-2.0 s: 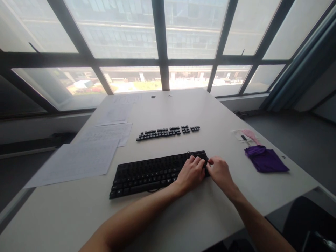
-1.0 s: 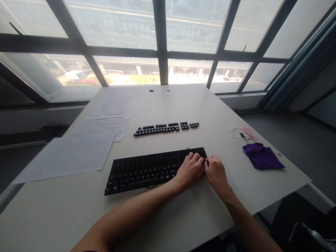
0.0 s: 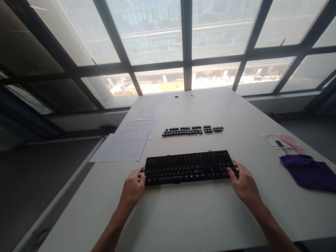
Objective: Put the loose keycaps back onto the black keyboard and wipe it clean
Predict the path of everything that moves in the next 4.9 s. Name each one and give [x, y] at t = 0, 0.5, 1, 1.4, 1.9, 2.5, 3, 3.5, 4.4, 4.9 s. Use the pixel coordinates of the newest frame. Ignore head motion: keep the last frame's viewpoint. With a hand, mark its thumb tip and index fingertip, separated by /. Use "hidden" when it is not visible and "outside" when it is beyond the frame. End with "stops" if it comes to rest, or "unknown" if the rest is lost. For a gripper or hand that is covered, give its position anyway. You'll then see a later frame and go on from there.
black keyboard: [188, 167] [210, 160] stops
black keycap: hidden hidden hidden [163, 136] [163, 145] [170, 160] [170, 160] [170, 162] hidden hidden
black keycap: hidden hidden hidden [167, 136] [166, 138] [174, 160] [173, 160] [173, 161] hidden hidden
left hand: [144, 172]/[145, 167] [166, 172]/[169, 164] [162, 136]/[164, 133] [164, 137]/[165, 136] [164, 146]/[165, 145] [170, 161]/[172, 160] [169, 161]/[173, 160] [169, 164]/[173, 162] stops
right hand: [229, 167]/[231, 160] [248, 159]/[251, 154] [179, 137]/[177, 135] [168, 135]/[168, 137] [167, 138]/[167, 140] [175, 160]/[173, 161] [174, 160]/[173, 164] [173, 162]/[174, 166] stops

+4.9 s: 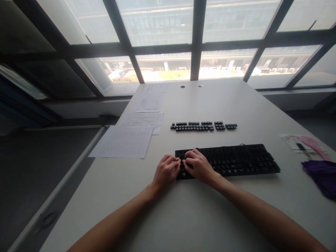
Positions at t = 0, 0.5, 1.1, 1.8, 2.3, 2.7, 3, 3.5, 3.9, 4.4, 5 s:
black keycap: hidden hidden [176, 130] [177, 137] [189, 160] [189, 161] [189, 160] [189, 160] [189, 160] hidden hidden
black keycap: hidden hidden [181, 130] [182, 137] [191, 160] [192, 160] [192, 160] [192, 160] [191, 160] hidden hidden
left hand: [180, 164]/[183, 164] [177, 161]/[181, 159] [176, 131]/[178, 128] [179, 136]/[179, 136] [189, 160]/[191, 160] [189, 161]/[192, 162] [189, 160]/[192, 160] [188, 160]/[191, 161] [188, 162]/[193, 162] [188, 163]/[192, 162] [183, 132]/[182, 130]
right hand: [185, 163]/[184, 167] [187, 161]/[181, 161] [183, 132]/[181, 132] [182, 136]/[182, 139] [192, 160]/[192, 162] [193, 160]/[192, 165] [193, 160]/[193, 166] [193, 160]/[193, 166] [192, 161]/[193, 166] [193, 161]/[193, 166] [198, 141]/[195, 141]

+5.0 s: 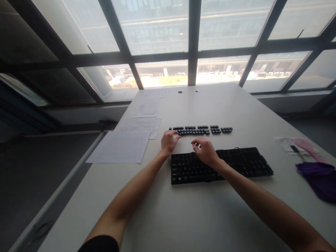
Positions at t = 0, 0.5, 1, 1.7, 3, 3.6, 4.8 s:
black keycap: [180, 135] [178, 135] [172, 146] [174, 150] [193, 164] [193, 164] hidden
black keycap: hidden [185, 134] [181, 135] [182, 140] [195, 163] [195, 164] hidden
left hand: [180, 136]/[179, 134] [178, 136]/[178, 135] [171, 147]/[172, 147] [174, 151]/[176, 149] [193, 166]/[196, 166] [193, 167]/[196, 167] [185, 134]/[186, 134]
right hand: [194, 145]/[191, 145] [187, 134]/[185, 135] [182, 136]/[181, 138] [183, 140]/[182, 141] [196, 163]/[196, 169] [196, 164]/[197, 169] [189, 134]/[189, 136]

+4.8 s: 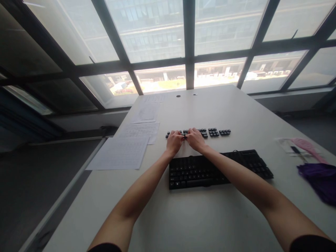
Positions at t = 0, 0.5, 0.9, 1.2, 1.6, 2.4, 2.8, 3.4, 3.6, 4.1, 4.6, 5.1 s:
black keycap: [183, 137] [186, 145] [199, 166] [199, 166] [199, 166] hidden hidden hidden hidden hidden hidden hidden
black keycap: [186, 137] [189, 143] [203, 165] [202, 166] [201, 165] hidden hidden hidden hidden hidden hidden hidden
black keycap: hidden hidden hidden hidden hidden hidden hidden [189, 137] [190, 141] [207, 165] [207, 165] hidden
black keycap: hidden hidden hidden hidden hidden hidden hidden [191, 137] [192, 140] [211, 164] [209, 164] hidden
left hand: [183, 138]/[185, 138] [187, 145]/[187, 145] [200, 166]/[202, 167] [199, 167]/[201, 168] [199, 167]/[202, 169] [199, 169]/[202, 172] [189, 146]/[191, 144] [189, 138]/[190, 139] [190, 141]/[191, 142] [208, 165]/[209, 166] [207, 166]/[209, 168] [208, 168]/[210, 171]
right hand: [187, 138]/[187, 140] [190, 143]/[189, 145] [204, 165]/[203, 168] [204, 166]/[203, 168] [203, 166]/[201, 169] [203, 168]/[203, 172] [203, 149]/[199, 149] [192, 138]/[192, 140] [193, 140]/[193, 143] [213, 163]/[212, 164] [212, 164]/[209, 169] [211, 168]/[211, 170]

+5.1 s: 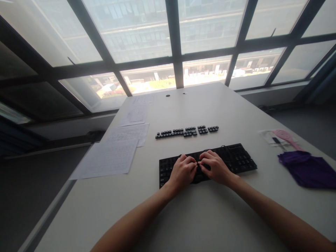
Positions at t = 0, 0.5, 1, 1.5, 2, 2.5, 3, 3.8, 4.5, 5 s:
black keyboard: [207, 165] [207, 165] [207, 165] [207, 165] [207, 165] [207, 165] [207, 165] [204, 166] [184, 171] [184, 171]
black keycap: hidden hidden [185, 135] [186, 138] [203, 160] [204, 162] hidden hidden hidden hidden
black keycap: hidden hidden [188, 135] [189, 138] [207, 156] [207, 160] hidden hidden hidden hidden
left hand: [197, 166]/[199, 169] [193, 157]/[195, 158] [184, 136]/[186, 136] [187, 139]/[188, 139] [204, 161]/[205, 160] [204, 162]/[206, 163] [204, 162]/[205, 166] [202, 164]/[203, 167] [186, 139]/[188, 138] [191, 136]/[192, 137]
right hand: [200, 165]/[200, 168] [200, 159]/[198, 161] [188, 136]/[187, 137] [189, 138]/[189, 141] [208, 157]/[207, 158] [208, 160]/[207, 163] [207, 162]/[208, 165] [205, 162]/[206, 166] [197, 138]/[194, 138] [195, 135]/[194, 138]

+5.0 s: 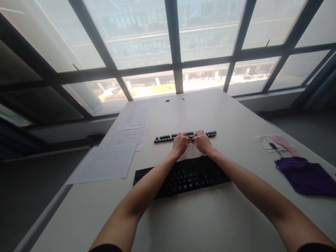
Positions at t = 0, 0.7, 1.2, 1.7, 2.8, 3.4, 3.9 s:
black keycap: [190, 140] [188, 167] [188, 170] [189, 172] hidden hidden hidden
black keycap: [193, 139] [192, 165] [191, 169] [192, 170] hidden hidden hidden
black keycap: hidden hidden hidden hidden hidden [199, 138] [199, 162]
black keycap: hidden hidden hidden hidden hidden [202, 138] [204, 161]
left hand: [189, 141]/[191, 141] [189, 167]/[190, 168] [188, 171]/[190, 172] [188, 172]/[190, 174] [194, 141]/[195, 140] [199, 139]/[201, 141] [199, 162]/[200, 163]
right hand: [194, 140]/[193, 142] [194, 165]/[192, 166] [193, 169]/[191, 172] [193, 171]/[193, 175] [206, 139]/[203, 137] [202, 139]/[201, 143] [205, 160]/[203, 163]

